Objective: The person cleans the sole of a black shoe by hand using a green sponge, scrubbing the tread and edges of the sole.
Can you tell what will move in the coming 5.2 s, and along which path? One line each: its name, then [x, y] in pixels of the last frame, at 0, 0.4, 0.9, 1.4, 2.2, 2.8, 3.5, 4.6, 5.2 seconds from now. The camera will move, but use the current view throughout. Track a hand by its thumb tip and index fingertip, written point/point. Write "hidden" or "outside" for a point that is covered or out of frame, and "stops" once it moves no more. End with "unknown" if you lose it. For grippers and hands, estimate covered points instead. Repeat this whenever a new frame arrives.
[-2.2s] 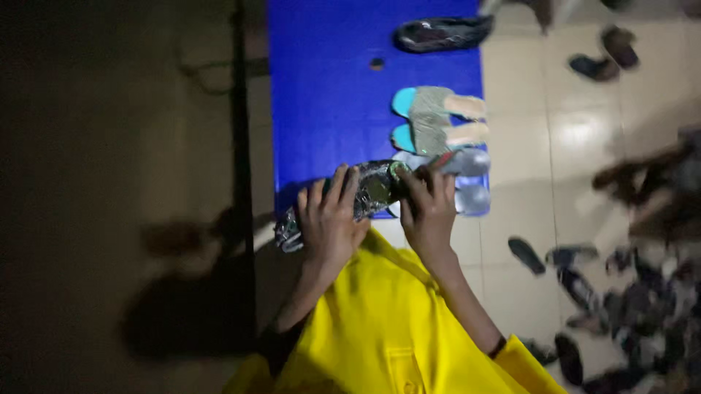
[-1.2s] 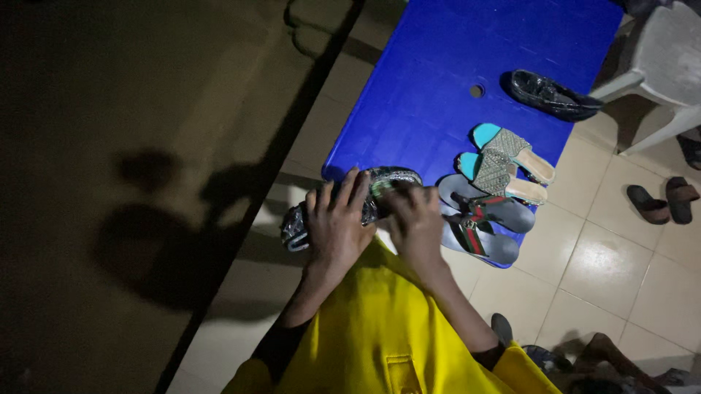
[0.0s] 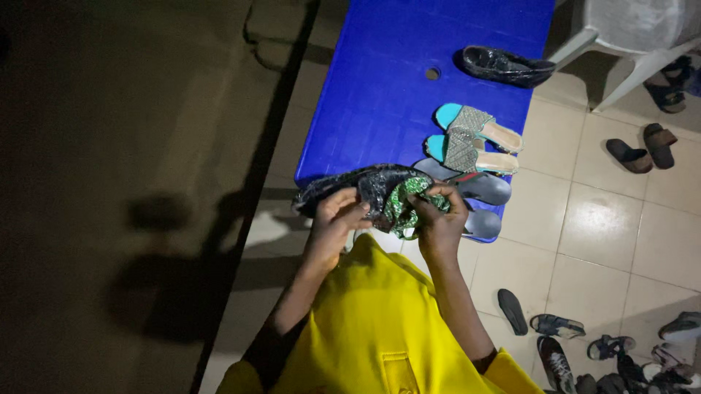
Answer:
black soapy shoe: [364, 192] [368, 191] [392, 176] [404, 202] [409, 277] [407, 300] [402, 296] [394, 298] [390, 300]
green scrubbing sponge: [410, 205] [413, 197] [400, 198] [421, 228] [425, 298] [425, 320] [416, 305] [403, 303] [390, 311]
left hand: [366, 204]/[360, 191] [365, 201]/[375, 185] [360, 201]/[384, 176] [367, 237]/[394, 206] [364, 307]/[402, 270] [375, 321]/[402, 298] [373, 319]/[400, 290] [371, 324]/[396, 292] [366, 324]/[391, 292]
right hand: [413, 200]/[429, 196] [416, 199]/[427, 187] [408, 213]/[409, 190] [420, 225]/[429, 213] [426, 302]/[429, 291] [422, 321]/[424, 315] [413, 306]/[415, 300] [405, 304]/[405, 298] [390, 315]/[392, 309]

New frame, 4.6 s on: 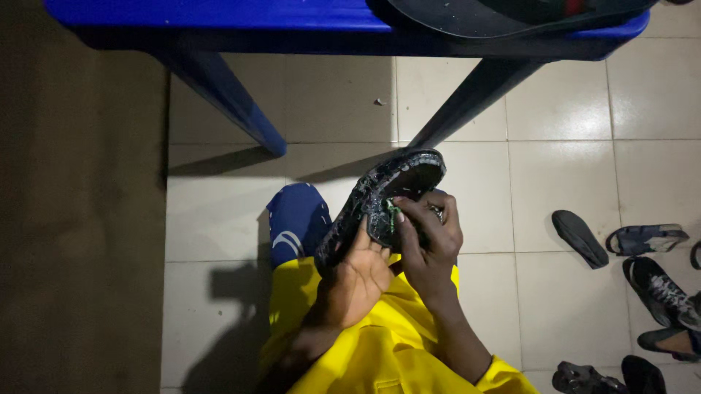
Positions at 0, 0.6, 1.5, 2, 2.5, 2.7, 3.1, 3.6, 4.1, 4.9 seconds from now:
black soapy shoe: [378, 208] [371, 214] [435, 268] outside hidden outside [513, 357] outside [654, 367] outside
green scrubbing sponge: [399, 213] [378, 235] [472, 343] outside hidden outside outside outside outside outside
left hand: [341, 266]/[380, 205] [331, 268]/[372, 207] outside/[420, 251] unknown
right hand: [402, 214]/[401, 200] [381, 243]/[379, 229] [496, 359]/[495, 325] outside unknown

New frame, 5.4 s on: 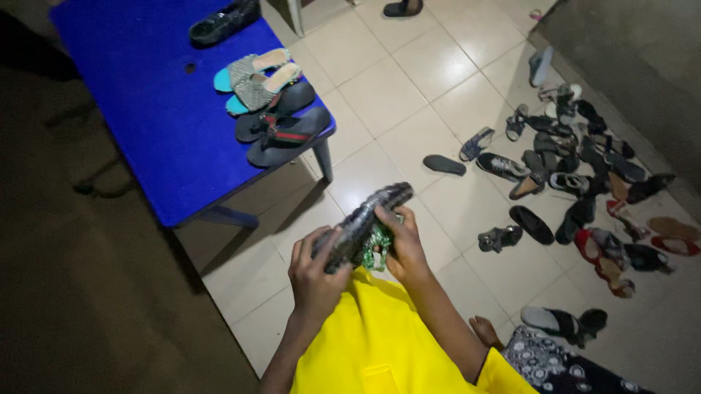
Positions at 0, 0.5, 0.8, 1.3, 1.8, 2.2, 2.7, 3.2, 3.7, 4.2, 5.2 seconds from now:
black soapy shoe: [361, 227] [351, 226] [349, 223] [349, 225] [348, 223] [347, 237] [343, 234] [344, 229] [348, 221] [346, 223] [338, 222]
green scrubbing sponge: [378, 245] [369, 249] [366, 244] [369, 243] [368, 243] [387, 215] [356, 229] [347, 231] [342, 235] [364, 213] [361, 217]
left hand: [343, 263]/[335, 226] [337, 263]/[321, 231] [335, 263]/[319, 232] [337, 264]/[320, 231] [336, 262]/[319, 232] [334, 271]/[328, 240] [330, 266]/[325, 237] [331, 260]/[324, 234] [329, 257]/[321, 227] [331, 256]/[320, 230] [326, 256]/[312, 233]
right hand: [382, 213]/[393, 208] [381, 216]/[383, 215] [374, 219]/[380, 212] [373, 219]/[382, 210] [377, 218]/[383, 211] [408, 210]/[401, 194] [357, 248]/[366, 239] [337, 252]/[342, 222] [349, 251]/[339, 230] [369, 226]/[362, 207] [363, 228]/[360, 208]

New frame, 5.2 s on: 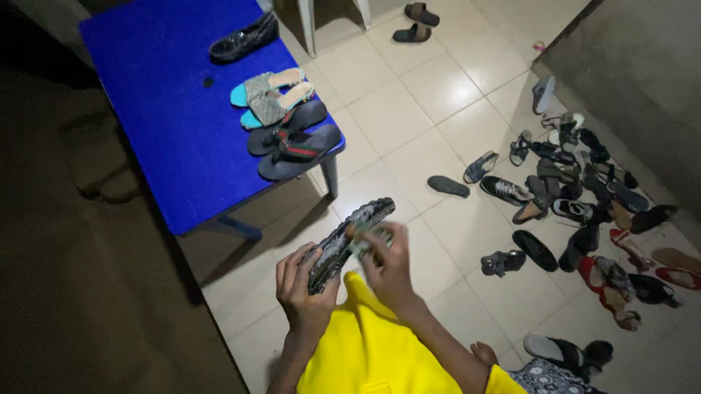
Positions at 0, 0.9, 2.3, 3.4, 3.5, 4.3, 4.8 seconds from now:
black soapy shoe: [345, 241] [346, 240] [345, 241] [321, 239] [319, 238] [278, 240] [273, 232]
green scrubbing sponge: [367, 238] [371, 228] [369, 248] [357, 236] [352, 237] [314, 237] [298, 236]
left hand: [331, 274]/[319, 251] [323, 276]/[325, 244] [332, 255]/[315, 233] [329, 241]/[302, 219] [319, 242]/[297, 212] [289, 239]/[260, 207] [284, 235]/[257, 202]
right hand: [368, 249]/[367, 229] [368, 240]/[364, 224] [369, 255]/[361, 237] [355, 252]/[342, 239] [354, 248]/[341, 231] [315, 250]/[301, 236] [298, 252]/[286, 239]

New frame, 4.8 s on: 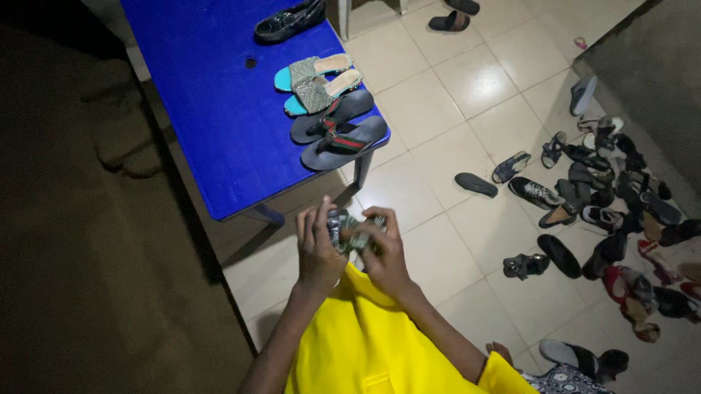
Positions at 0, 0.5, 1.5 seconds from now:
green scrubbing sponge: [361, 233] [357, 236] [372, 221]
left hand: [347, 231]/[327, 197] [360, 225]/[327, 195] [357, 231]/[335, 205]
right hand: [360, 249]/[351, 236] [360, 253]/[351, 241] [369, 228]/[365, 213]

